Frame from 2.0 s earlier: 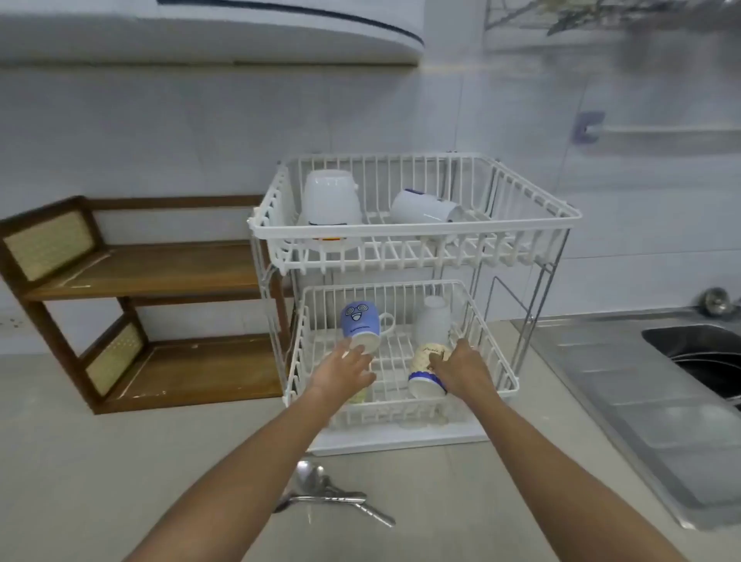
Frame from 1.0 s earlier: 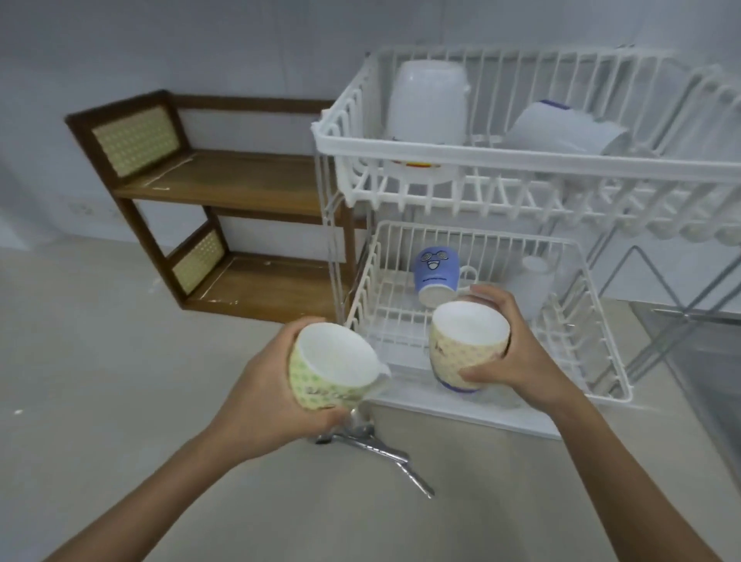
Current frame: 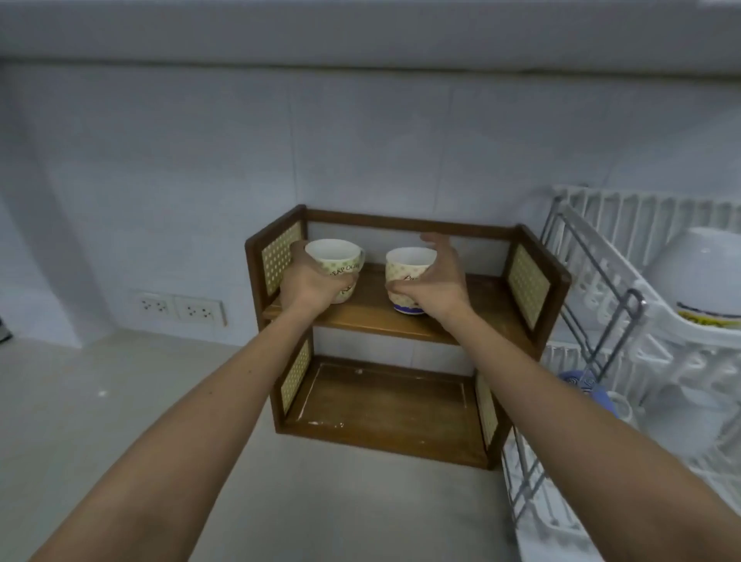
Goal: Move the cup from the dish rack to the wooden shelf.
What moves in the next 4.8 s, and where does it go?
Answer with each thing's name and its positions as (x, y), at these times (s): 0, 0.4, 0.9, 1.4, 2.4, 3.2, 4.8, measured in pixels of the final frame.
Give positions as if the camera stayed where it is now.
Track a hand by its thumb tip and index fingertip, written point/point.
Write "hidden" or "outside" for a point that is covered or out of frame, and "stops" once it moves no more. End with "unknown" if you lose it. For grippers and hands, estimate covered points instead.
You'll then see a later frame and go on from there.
white Jotun mug: (700, 282) (700, 282) (700, 282) (690, 279) (446, 322) (331, 379) (325, 384)
slim white mug with red and blue logo: outside outside outside outside outside (391, 391) (384, 390)
left hand: (358, 271)/(311, 246) (356, 272)/(314, 246) (476, 203)/(473, 167) (666, 282)/(737, 296) (489, 363)/(431, 255) (356, 395)/(309, 363) (640, 476)/(632, 445)
right hand: (385, 283)/(420, 235) (381, 284)/(416, 239) (583, 201)/(578, 179) outside (736, 463)/(629, 303) (376, 403)/(399, 371) (704, 451)/(684, 420)

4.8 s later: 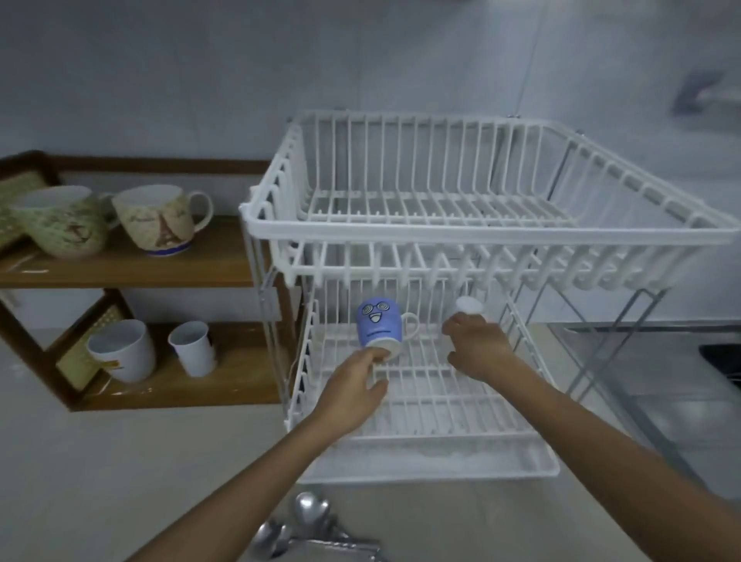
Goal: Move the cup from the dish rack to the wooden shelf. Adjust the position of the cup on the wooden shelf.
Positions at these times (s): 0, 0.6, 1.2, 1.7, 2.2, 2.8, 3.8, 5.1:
green patterned anchor mug: (63, 221) (63, 221) (63, 221) (63, 221) (63, 221) (63, 221) (63, 221) (26, 222)
blue cartoon face mug: (380, 327) (365, 363) (342, 422) (114, 427) (151, 381) (232, 348) (210, 338) (210, 338)
white Jotun mug: (468, 316) (461, 321) (453, 326) (222, 433) (227, 220) (230, 214) (230, 214) (226, 219)

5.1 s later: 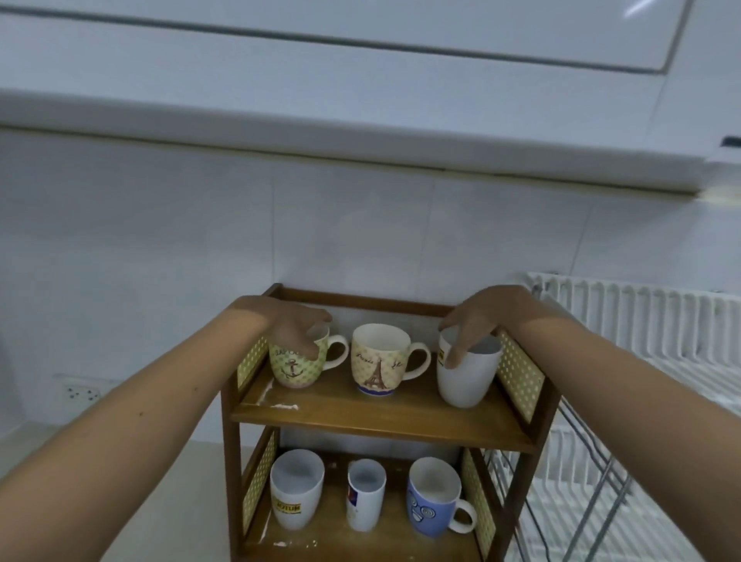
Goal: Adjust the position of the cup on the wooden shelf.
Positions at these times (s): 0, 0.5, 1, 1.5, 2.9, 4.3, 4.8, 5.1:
green patterned anchor mug: (298, 357) (292, 337) (292, 337) (292, 337) (300, 354) (316, 350) stops
cream Eiffel Tower mug: (380, 359) (380, 363) (379, 362) (392, 365) (401, 358) stops
white Jotun mug: (467, 367) (465, 372) (481, 372) stops
left hand: (329, 351)/(337, 310) (404, 357)/(390, 324) (412, 355)/(376, 326) (417, 353)/(364, 329) (324, 347)/(328, 310) (335, 346)/(320, 311) (337, 501)/(345, 497) (284, 475)/(324, 441)
right hand: (442, 366)/(432, 320) (430, 355)/(466, 332) (474, 366)/(448, 330) (471, 367)/(455, 323) (423, 345)/(418, 302) (387, 368)/(383, 317) (385, 487)/(379, 490) (368, 494)/(373, 463)

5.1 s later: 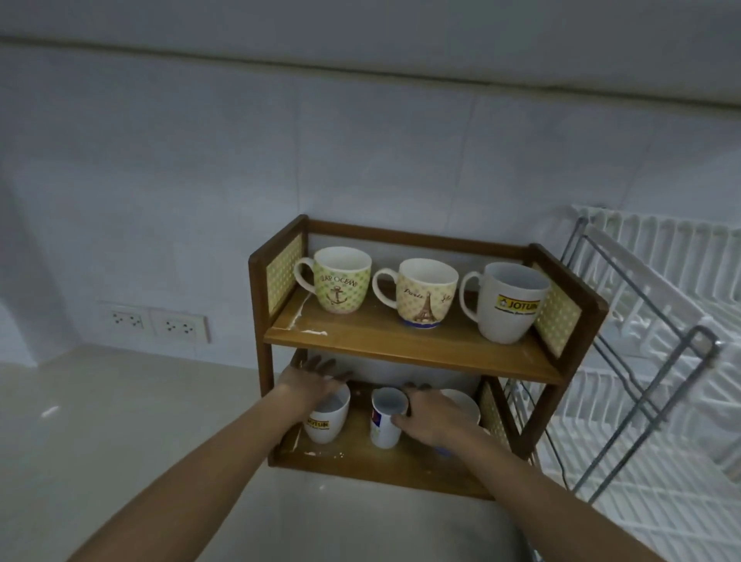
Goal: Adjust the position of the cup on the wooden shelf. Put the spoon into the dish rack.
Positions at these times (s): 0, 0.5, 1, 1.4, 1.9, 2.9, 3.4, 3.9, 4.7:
white Jotun mug: (326, 414) (324, 412) (331, 406) (335, 404) (329, 396) stops
left hand: (314, 396)/(350, 369) (335, 420)/(343, 371) (321, 416)/(340, 367) (340, 408)/(344, 373) (389, 413)/(390, 373) (404, 416)/(402, 397) (399, 419)/(407, 384) (410, 421)/(412, 385) outside
right hand: (392, 417)/(397, 390) (387, 423)/(382, 390) (385, 424)/(373, 389) (389, 425)/(375, 388) (435, 422)/(427, 392) (434, 424)/(456, 405) (432, 416)/(457, 406) (437, 431)/(460, 393) outside

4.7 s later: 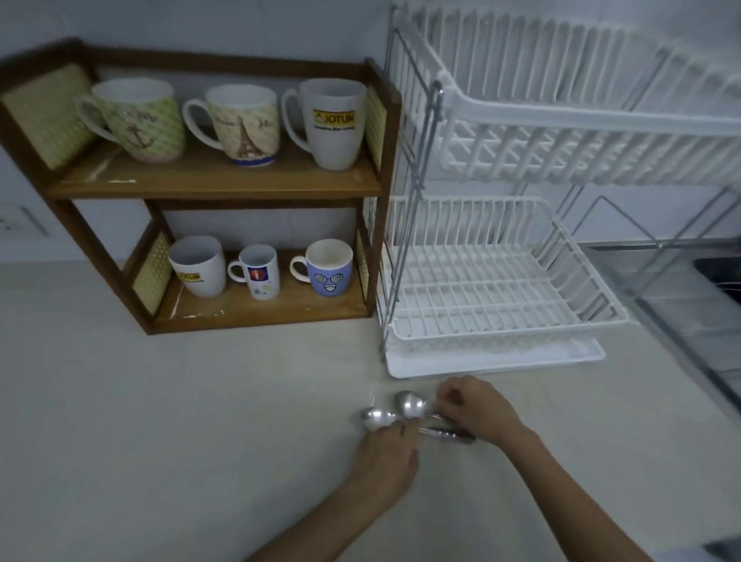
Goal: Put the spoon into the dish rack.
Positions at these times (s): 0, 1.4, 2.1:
metal spoon: (411, 426) (452, 278) (432, 289)
metal spoon: (434, 414) (492, 268) (454, 283)
left hand: (413, 469)/(416, 431) (456, 282)/(460, 278) (435, 287)/(429, 289)
right hand: (429, 412)/(445, 410) (490, 275)/(486, 272) (454, 282)/(452, 278)

